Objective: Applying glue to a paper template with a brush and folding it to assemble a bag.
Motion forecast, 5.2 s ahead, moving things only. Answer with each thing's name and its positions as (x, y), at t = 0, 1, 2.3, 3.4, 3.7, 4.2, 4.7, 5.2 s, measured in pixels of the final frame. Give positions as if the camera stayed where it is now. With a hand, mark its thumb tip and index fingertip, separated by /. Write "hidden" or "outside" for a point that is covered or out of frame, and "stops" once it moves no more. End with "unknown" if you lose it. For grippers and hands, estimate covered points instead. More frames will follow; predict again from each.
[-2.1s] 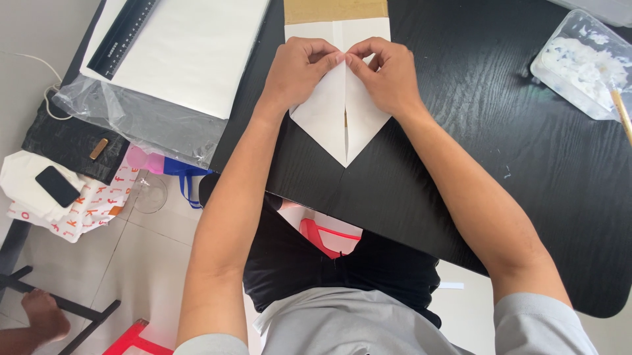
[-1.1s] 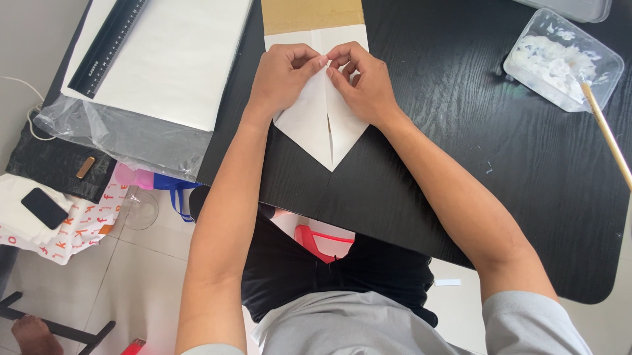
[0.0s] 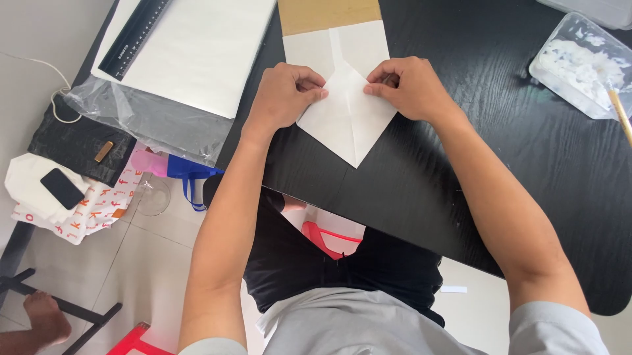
white and brown paper bag template: (342, 75) (343, 77) (344, 77) (351, 68) stops
left hand: (327, 91)/(326, 89) (323, 99)/(330, 99) (321, 100)/(322, 92) (348, 63)/(346, 60) (358, 51)/(356, 47) (341, 82)/(338, 78) (336, 82)/(341, 78) (329, 90)/(331, 97)
right hand: (367, 88)/(370, 86) (374, 94)/(370, 95) (371, 92)/(376, 69) (369, 90)/(378, 59) (370, 90)/(376, 59) (378, 79)/(379, 77) (379, 78)/(377, 73) (383, 86)/(375, 87)

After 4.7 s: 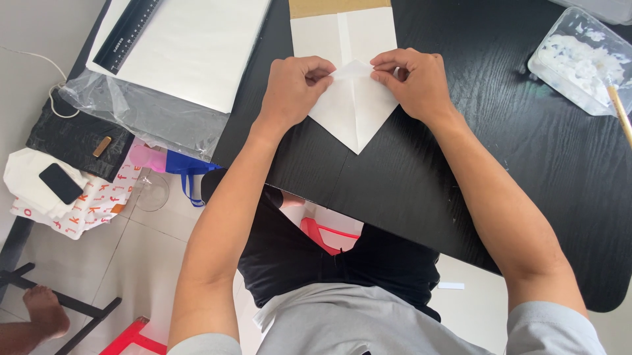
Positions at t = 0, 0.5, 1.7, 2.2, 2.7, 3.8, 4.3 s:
left hand: (331, 77)/(336, 73) (324, 85)/(326, 92) (329, 119)/(337, 115) (331, 120)/(345, 115) (329, 118)/(350, 112) (342, 82)/(348, 96) (301, 89)/(317, 91)
right hand: (374, 73)/(372, 68) (379, 81)/(370, 82) (385, 112)/(369, 113) (382, 111)/(368, 116) (383, 113)/(360, 122) (384, 117)/(359, 124) (378, 133)/(350, 141)

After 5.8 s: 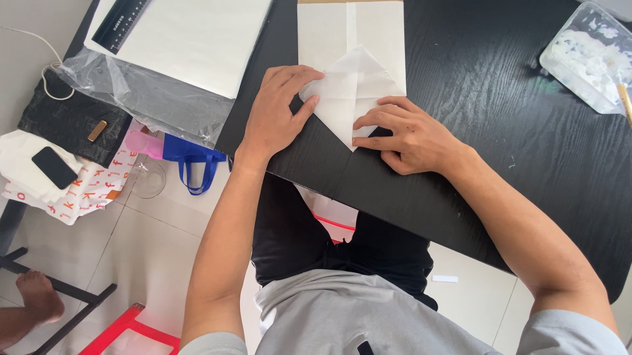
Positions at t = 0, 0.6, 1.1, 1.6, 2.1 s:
left hand: (316, 95)/(322, 77) (320, 99)/(323, 76) (328, 94)/(325, 68) (331, 77)/(327, 66) (322, 71)/(326, 66)
right hand: (381, 137)/(354, 144) (386, 136)/(367, 142) (387, 91)/(385, 65) (376, 94)/(388, 71) (381, 101)/(357, 111)

